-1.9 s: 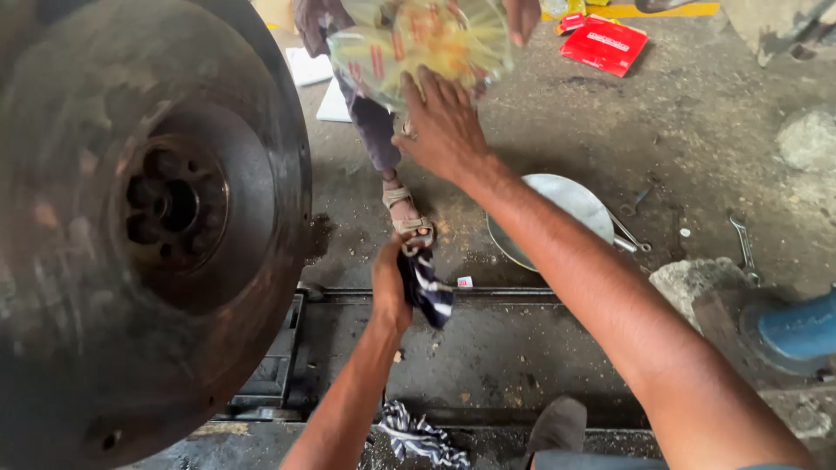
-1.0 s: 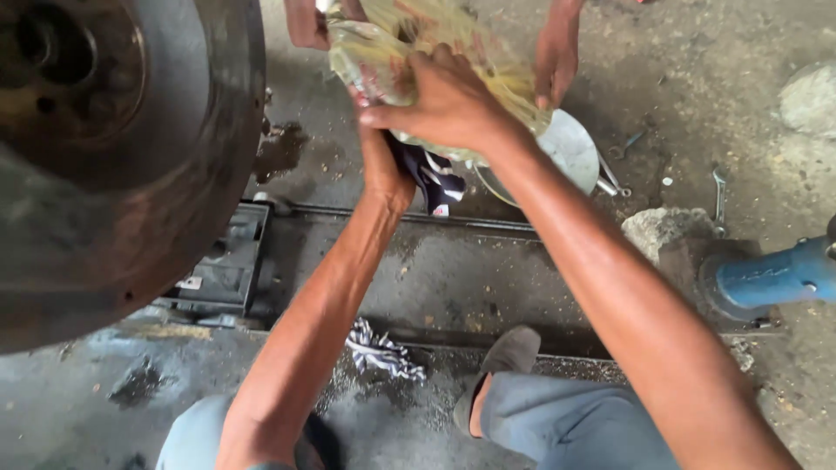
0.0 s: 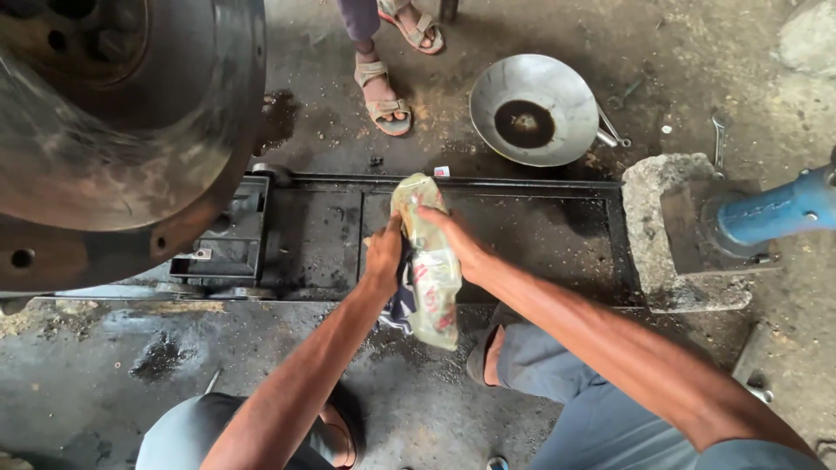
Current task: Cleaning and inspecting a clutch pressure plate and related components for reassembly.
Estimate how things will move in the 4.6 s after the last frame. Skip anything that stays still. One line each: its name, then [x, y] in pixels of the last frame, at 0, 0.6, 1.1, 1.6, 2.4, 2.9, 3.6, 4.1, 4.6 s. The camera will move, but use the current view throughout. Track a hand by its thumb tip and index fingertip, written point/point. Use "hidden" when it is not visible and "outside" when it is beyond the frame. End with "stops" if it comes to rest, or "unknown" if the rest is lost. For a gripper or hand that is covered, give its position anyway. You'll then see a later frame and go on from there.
silver clutch pressure plate: [428, 261] [422, 233] [425, 236] [418, 242] [421, 241] [415, 245] [444, 241] [442, 236] [437, 230]
yellow plastic bag: [428, 261] [422, 233] [425, 236] [418, 246] [421, 241] [415, 245] [442, 241] [440, 236] [437, 230]
navy rag with white stripes: [400, 298] [406, 273] [404, 269] [402, 264] [377, 265] [382, 284] [415, 283] [431, 264] [419, 245]
left hand: [393, 213]/[408, 226] [398, 209]/[396, 222] [427, 214]/[420, 199] [424, 206]/[414, 203] [406, 215]/[391, 204] [409, 234]/[391, 225] [425, 254]/[423, 230] [437, 232]/[431, 205] [429, 215]/[426, 209]
right hand: [421, 210]/[410, 223] [422, 200]/[432, 209] [437, 203]/[431, 206] [428, 233]/[422, 224] [432, 225]/[435, 233] [417, 228]/[421, 219] [473, 216]/[478, 223] [462, 214]/[463, 220] [445, 210]/[445, 211]

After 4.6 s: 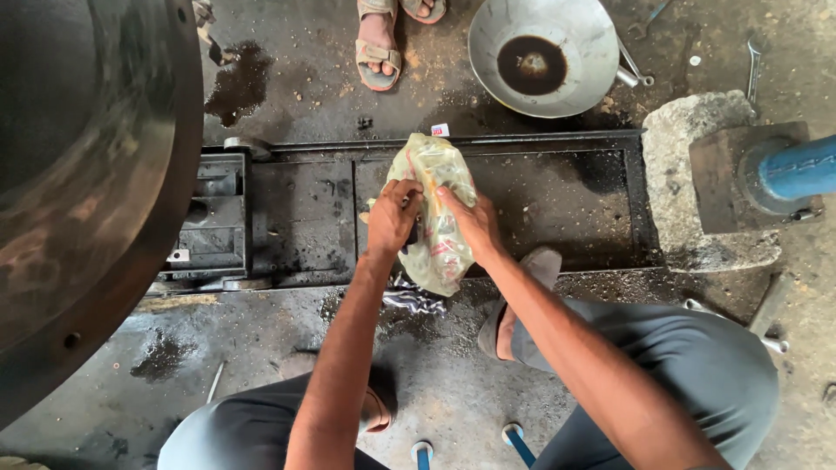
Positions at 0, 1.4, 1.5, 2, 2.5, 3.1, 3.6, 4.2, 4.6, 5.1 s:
silver clutch pressure plate: [432, 214] [427, 217] [428, 218] [425, 220] [422, 222] [413, 231] [399, 230] [386, 226] [369, 229] [386, 227]
yellow plastic bag: [432, 214] [427, 217] [428, 218] [425, 228] [420, 235] [411, 234] [390, 224] [377, 226] [355, 224] [373, 229]
navy rag with white stripes: [413, 232] [403, 227] [412, 226] [416, 216] [419, 208] [405, 244] [396, 271] [386, 303] [379, 324] [413, 320]
left hand: [423, 198]/[419, 189] [410, 197]/[402, 189] [414, 181]/[412, 174] [435, 168]/[432, 162] [433, 168]/[421, 159] [411, 207]/[409, 202] [403, 246]/[394, 238] [391, 263]/[386, 261] [404, 267]/[390, 249] [418, 269]/[410, 272]
right hand: [441, 192]/[441, 190] [430, 194]/[435, 191] [431, 194]/[433, 191] [445, 186]/[445, 189] [439, 186]/[440, 194] [434, 201]/[434, 176] [402, 196]/[406, 194] [385, 191]/[390, 190] [363, 200]/[374, 196] [379, 187]/[391, 184]

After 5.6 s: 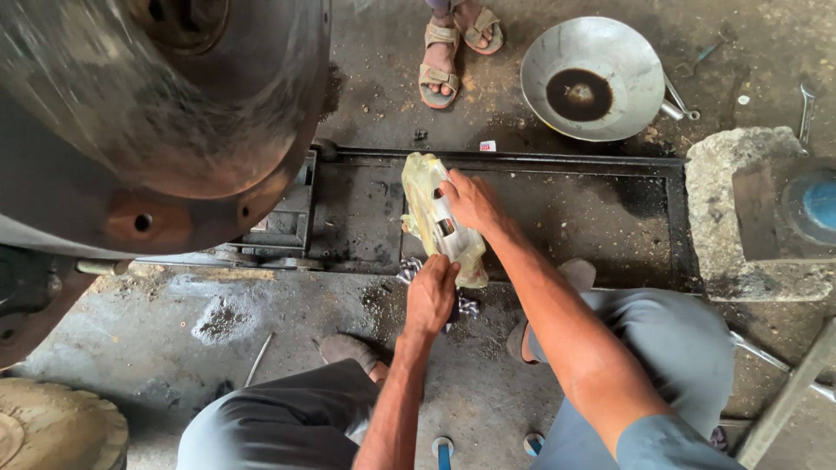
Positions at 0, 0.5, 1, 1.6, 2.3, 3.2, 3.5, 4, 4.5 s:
silver clutch pressure plate: [443, 219] [451, 215] [452, 210] [449, 202] [440, 207] [463, 209] [459, 205] [441, 200] [437, 195]
yellow plastic bag: [431, 219] [446, 212] [448, 218] [430, 225] [418, 217] [447, 218] [436, 213] [441, 233] [428, 236]
navy rag with white stripes: [452, 308] [416, 248] [387, 200] [403, 263] hidden [469, 311] [461, 278] [439, 303] [408, 324]
left hand: [455, 264]/[449, 277] [446, 195]/[419, 184] [422, 155]/[419, 155] [387, 236]/[385, 240] [483, 257]/[464, 247] [473, 243]/[444, 242] [444, 241]/[439, 242] [430, 260]/[430, 270] [408, 276]/[400, 280]
right hand: [441, 183]/[451, 183] [456, 178]/[461, 180] [452, 178]/[457, 183] [457, 177]/[461, 183] [447, 175]/[453, 178] [478, 162]/[482, 169] [471, 162]/[477, 169] [438, 150]/[447, 157] [436, 145]/[445, 152]

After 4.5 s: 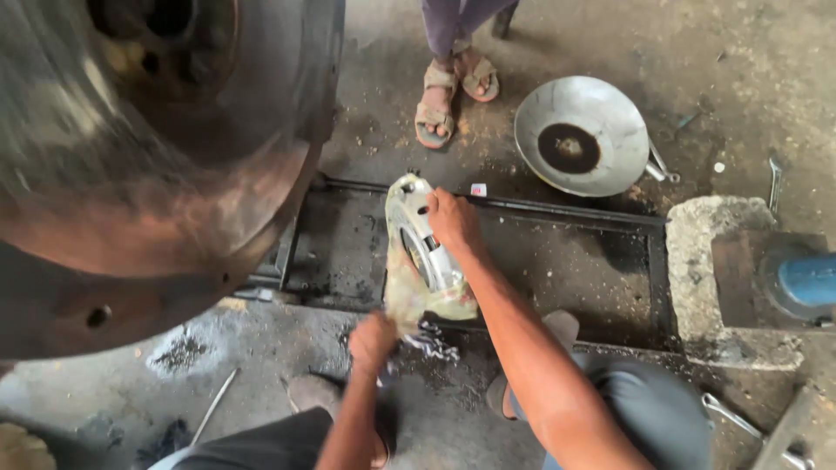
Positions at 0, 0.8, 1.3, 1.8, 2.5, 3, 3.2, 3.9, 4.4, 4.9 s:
silver clutch pressure plate: [426, 243] [414, 263] [418, 265] [412, 269] [409, 254] [408, 260] [425, 264] [427, 298] [433, 336] [456, 337]
yellow plastic bag: [413, 281] [374, 284] [374, 275] [427, 263] [429, 274] [432, 267] [414, 277] [441, 280] [442, 318] [471, 306]
navy rag with white stripes: [387, 371] [416, 310] [417, 307] [420, 301] [424, 298] [427, 297] [429, 296] [400, 314] [389, 349] [416, 348]
left hand: [389, 319]/[381, 323] [407, 251]/[398, 250] [416, 257]/[406, 242] [407, 249]/[394, 267] [429, 256]/[385, 230] [417, 249]/[384, 237] [408, 255]/[398, 234] [389, 246]/[380, 242] [388, 282]/[378, 287] [444, 289]/[419, 279]
right hand: [427, 194]/[435, 200] [414, 230]/[425, 236] [429, 224]/[433, 235] [445, 259]/[450, 270] [457, 291]/[460, 287] [463, 234]/[468, 214] [412, 221]/[414, 218] [422, 280]/[421, 268] [430, 299]/[427, 303] [460, 278]/[450, 306]

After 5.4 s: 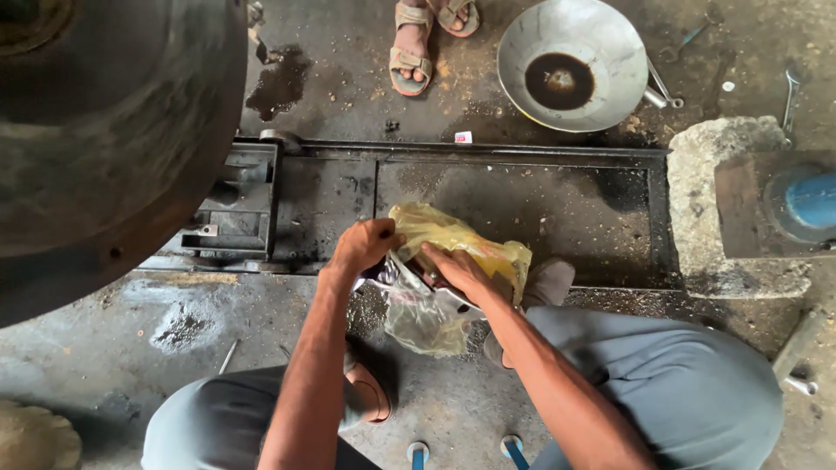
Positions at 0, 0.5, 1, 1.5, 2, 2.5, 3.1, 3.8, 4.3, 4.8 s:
silver clutch pressure plate: [441, 281] [446, 281] [448, 309] [451, 276] [525, 254] [523, 252] [459, 233] [456, 216] [440, 228] [444, 232]
yellow plastic bag: [455, 255] [452, 255] [438, 273] [403, 340] [368, 238] [433, 228] [431, 315] stops
navy rag with white stripes: [379, 272] [378, 270] [370, 281] [310, 322] [347, 224] [412, 313] [417, 274] [400, 255] [418, 244] [437, 231]
left hand: [402, 237]/[391, 239] [383, 219]/[377, 221] [378, 235]/[380, 222] [351, 293]/[342, 288] [363, 173]/[353, 179] [437, 303]/[439, 293] [448, 196]/[442, 208] [393, 182]/[411, 201] [386, 219]/[427, 214] [387, 244]/[403, 224]
right hand: [426, 247]/[435, 256] [435, 256]/[447, 272] [435, 275]/[452, 313] [470, 223]/[446, 246] [563, 182]/[535, 193] [569, 181]/[545, 186] [486, 167]/[461, 181] [459, 151]/[440, 181] [400, 288]/[420, 273] [379, 311]/[416, 271]

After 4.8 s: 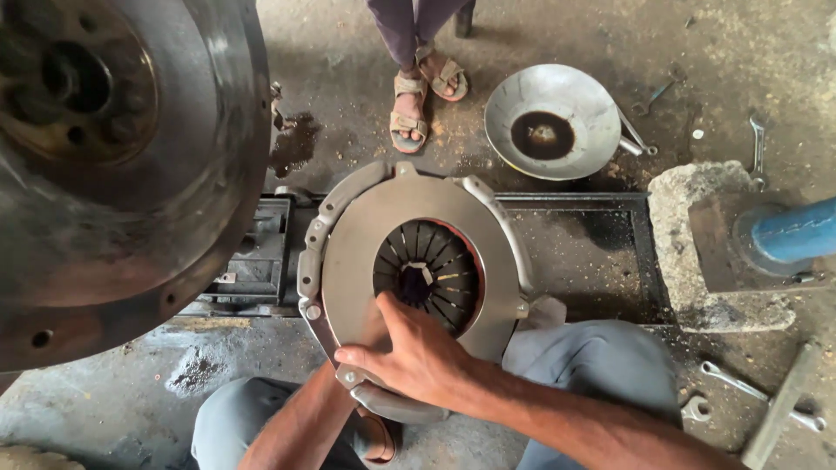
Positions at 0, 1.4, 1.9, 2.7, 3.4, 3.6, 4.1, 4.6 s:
silver clutch pressure plate: [413, 285] [452, 258] [458, 236] [457, 259] [458, 255] [458, 257] [457, 255] [452, 260]
navy rag with white stripes: [413, 282] [370, 342] hidden hidden hidden hidden hidden [348, 276]
left hand: [366, 296]/[382, 276] [351, 251]/[386, 246] [322, 225]/[343, 229] [317, 227]/[341, 215] [338, 247]/[365, 237] [341, 246]/[364, 237] [343, 247]/[368, 235] [333, 241]/[354, 243]
right hand: [342, 360]/[380, 322] [487, 233]/[457, 259] [549, 206]/[521, 221] [547, 202]/[508, 213] [557, 193]/[524, 200] [574, 191]/[529, 195] [594, 184]/[531, 189] [542, 211]/[531, 204]

